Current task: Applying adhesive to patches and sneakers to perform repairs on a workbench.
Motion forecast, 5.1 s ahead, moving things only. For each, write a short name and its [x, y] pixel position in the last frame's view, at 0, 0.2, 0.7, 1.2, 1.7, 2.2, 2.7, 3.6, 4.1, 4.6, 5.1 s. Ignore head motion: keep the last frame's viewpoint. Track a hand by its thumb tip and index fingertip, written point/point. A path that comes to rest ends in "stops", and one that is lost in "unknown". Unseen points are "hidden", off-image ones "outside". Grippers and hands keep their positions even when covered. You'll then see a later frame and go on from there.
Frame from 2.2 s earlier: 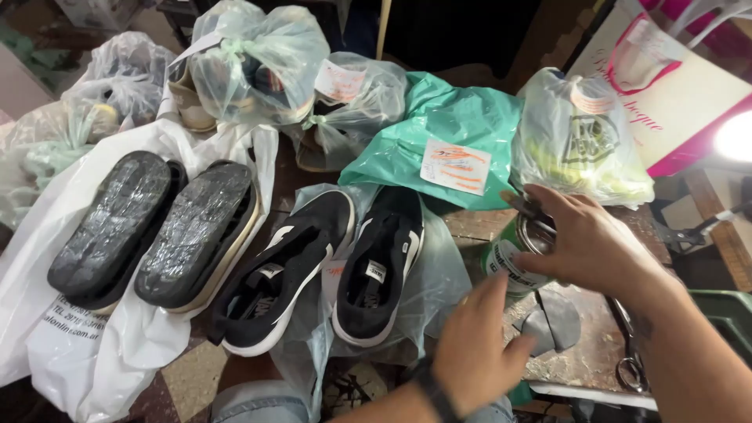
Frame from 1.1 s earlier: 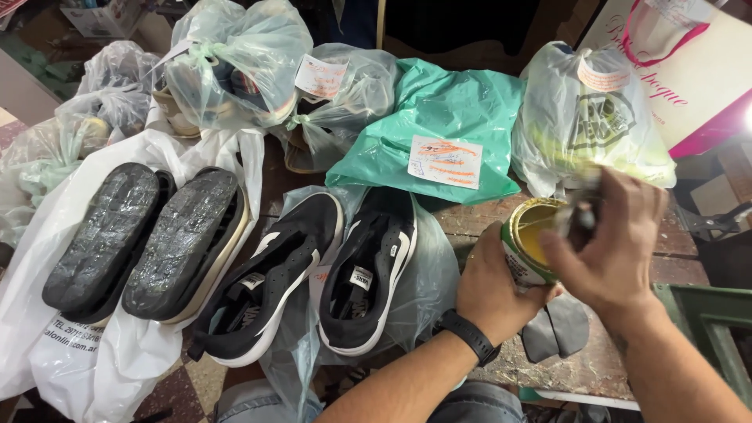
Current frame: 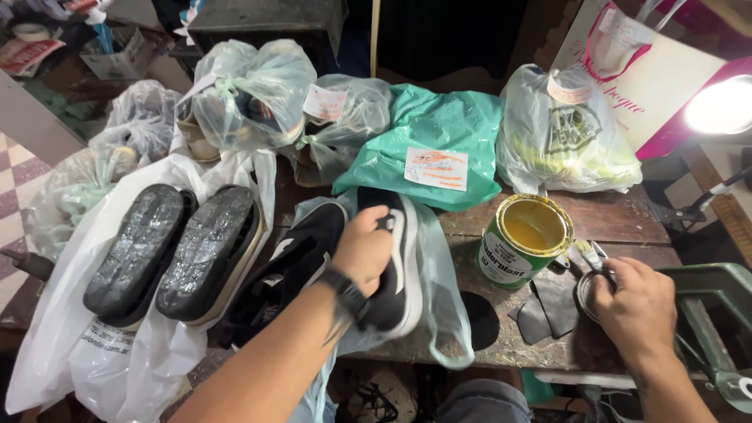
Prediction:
black sneaker with white stripe: [388, 264] [362, 301] outside outside outside outside outside outside outside outside [368, 372]
round metal can lid: [595, 296] [597, 291] [616, 300] stops
black-handled glue brush: [599, 266] [605, 256] [420, 389] [458, 393] [459, 405] [449, 411] outside outside outside outside outside
left hand: [382, 241]/[386, 210] [344, 314]/[352, 244] outside outside outside outside outside/[335, 408] outside/[345, 405] outside/[324, 420] outside [354, 328]/[333, 281]
right hand: [598, 278]/[605, 263] [622, 285]/[622, 276] [395, 413]/[380, 350] [423, 400]/[397, 367] [422, 405]/[395, 375] [413, 414]/[387, 373] [419, 420]/[395, 377] outside/[403, 385] outside/[395, 380] outside/[414, 389] [410, 410]/[414, 389]

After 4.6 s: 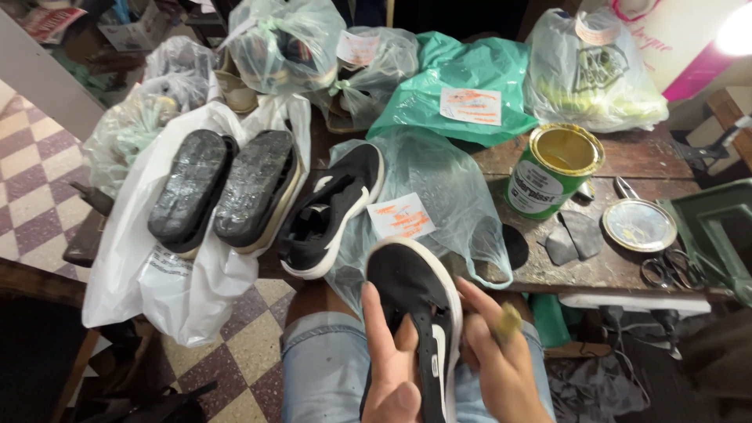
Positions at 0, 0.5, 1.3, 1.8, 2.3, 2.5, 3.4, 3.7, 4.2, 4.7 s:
black sneaker with white stripe: [421, 335] [420, 264] [433, 261] [430, 260] [426, 250] [426, 253] [424, 261] [424, 263] [420, 260] [413, 253]
black-handled glue brush: [505, 329] [478, 309] [495, 271] [490, 280] [482, 330] [484, 333] [490, 325] [494, 317] [501, 287] [455, 271]
left hand: [409, 384]/[373, 283] [411, 217]/[383, 190] [458, 264]/[417, 246] [444, 251]/[407, 255] [436, 274]/[424, 244] [442, 278]/[426, 254] [418, 261]/[384, 244] [402, 275]/[391, 255] [393, 272]/[390, 284] [416, 311]/[420, 303]
right hand: [471, 317]/[458, 285] [457, 296]/[460, 280] [475, 260]/[474, 260] [469, 266]/[468, 259] [458, 292]/[461, 280] [463, 292]/[465, 282] [463, 288]/[466, 277] [461, 291]/[467, 276] [468, 281]/[451, 255] [450, 248]/[423, 211]

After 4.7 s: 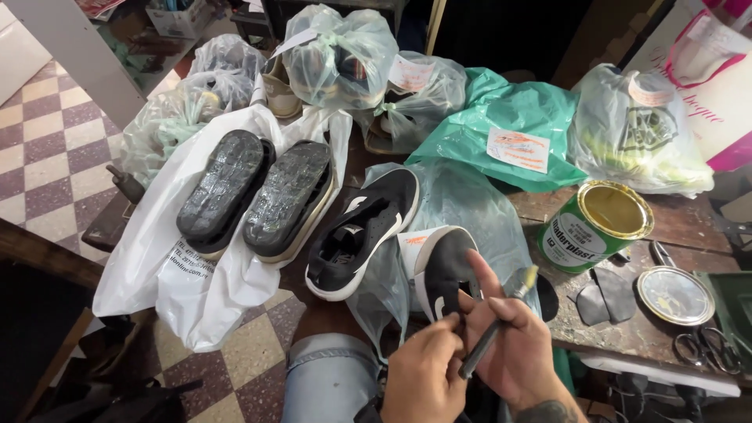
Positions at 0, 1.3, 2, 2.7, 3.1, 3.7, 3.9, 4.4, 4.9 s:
black sneaker with white stripe: [452, 300] [466, 372] [478, 377] [482, 381] [472, 380] [473, 368] [451, 355] stops
black-handled glue brush: [496, 327] [545, 393] [555, 394] [549, 394] [544, 402] [545, 388] [605, 375] [560, 286] [605, 319]
rounded black repair patch: [546, 298] [546, 298] [546, 298] [546, 298] [546, 298] [546, 298] [546, 298] [542, 290] [537, 317]
left hand: [449, 362]/[455, 356] [453, 303]/[455, 251] [459, 307]/[466, 260] [467, 331]/[468, 273] [459, 330]/[457, 271] [450, 328]/[452, 272] [404, 293]/[411, 246] [424, 292]/[432, 250] [421, 278]/[440, 241]
right hand: [495, 303]/[465, 255] [546, 360]/[491, 290] [557, 367]/[497, 299] [551, 369]/[490, 304] [550, 384]/[495, 310] [544, 400]/[486, 320] [568, 376]/[539, 335] [547, 296]/[560, 294] [546, 317]/[565, 281]

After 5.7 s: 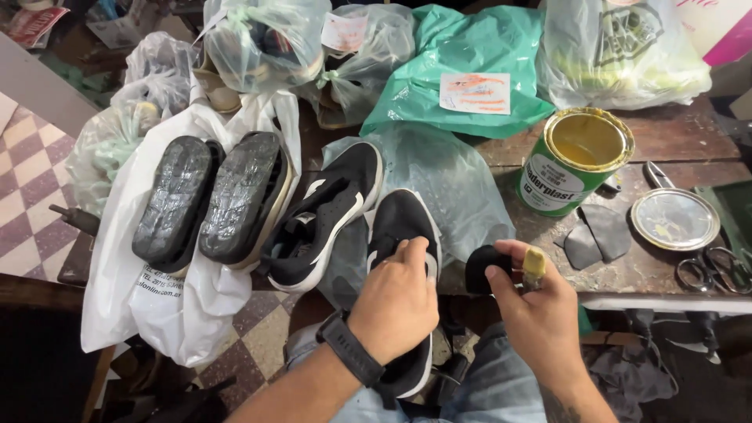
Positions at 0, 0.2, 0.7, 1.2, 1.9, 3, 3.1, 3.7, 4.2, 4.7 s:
black sneaker with white stripe: [403, 288] [410, 299] [416, 292] [416, 292] [411, 294] [419, 292] [423, 292] [412, 274] [413, 250] [412, 251]
black-handled glue brush: [532, 270] [536, 267] [556, 259] [566, 242] [454, 302] [471, 259] [487, 257] [728, 193] [633, 110] [648, 86]
rounded black repair patch: [485, 270] [490, 262] [509, 254] [549, 236] [558, 242] stops
left hand: [419, 278]/[422, 256] [417, 259]/[407, 235] [432, 264]/[420, 227] [428, 264]/[410, 219] [394, 278]/[412, 233] [366, 270]/[381, 280] [367, 268]/[382, 281] [376, 262]/[388, 270] [375, 238]/[393, 251] [373, 241]/[392, 256]
right hand: [494, 273]/[497, 252] [501, 270]/[497, 246] [516, 265]/[517, 239] [561, 251]/[565, 222] [441, 298]/[443, 277] [449, 274]/[457, 256] [483, 284]/[490, 255] [727, 207]/[719, 166] [615, 121]/[614, 118] [641, 87]/[639, 95]

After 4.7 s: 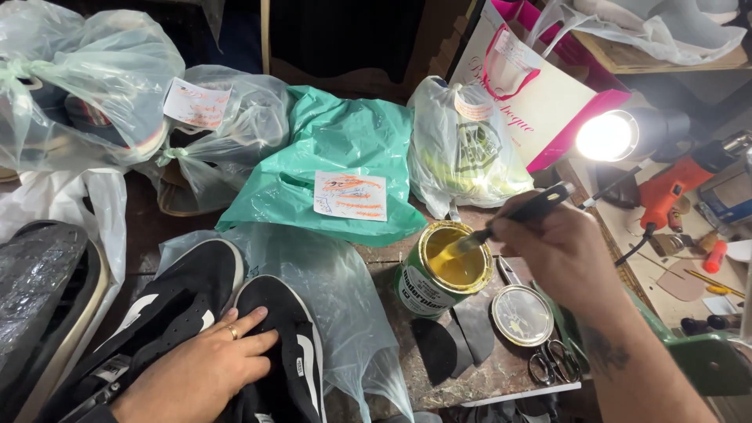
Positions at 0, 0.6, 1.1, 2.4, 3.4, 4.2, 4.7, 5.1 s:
black sneaker with white stripe: [282, 364] [278, 401] [268, 384] stops
black-handled glue brush: [503, 223] [615, 212] [658, 332] [475, 369] [449, 343] [455, 351] [444, 359] [464, 406]
rounded black repair patch: [435, 349] [435, 349] [435, 349] [409, 362] stops
left hand: [227, 371]/[252, 386] [219, 376]/[276, 374] outside/[443, 368] [385, 420]/[393, 360] [383, 420]/[395, 362] [382, 421]/[393, 363] [377, 405]/[379, 347] [379, 416]/[385, 354]
right hand: [498, 225]/[496, 228] [573, 215]/[581, 237] [719, 357]/[697, 330] [465, 373]/[473, 354] [434, 348]/[448, 325] [437, 353]/[451, 333] [430, 361]/[441, 341] [449, 410]/[460, 378]

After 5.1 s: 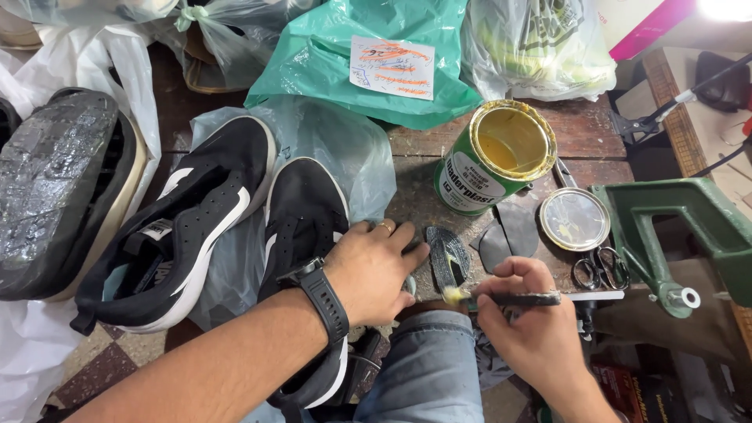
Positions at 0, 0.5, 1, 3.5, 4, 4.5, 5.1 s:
black sneaker with white stripe: [303, 261] [303, 261] [303, 261] [263, 256] [267, 281] [293, 276] [301, 282]
black-handled glue brush: [503, 300] [500, 250] [512, 262] hidden hidden hidden [356, 303]
rounded black repair patch: [448, 258] [447, 260] [446, 262] [460, 289] stops
left hand: [413, 304]/[423, 248] [411, 302]/[416, 255] [414, 304]/[419, 248] [188, 247]/[181, 181] [187, 301]/[182, 240] [220, 291]/[199, 236] [238, 289]/[205, 234]
right hand: [487, 302]/[502, 274] [481, 254]/[497, 230] [498, 262]/[502, 251] unknown

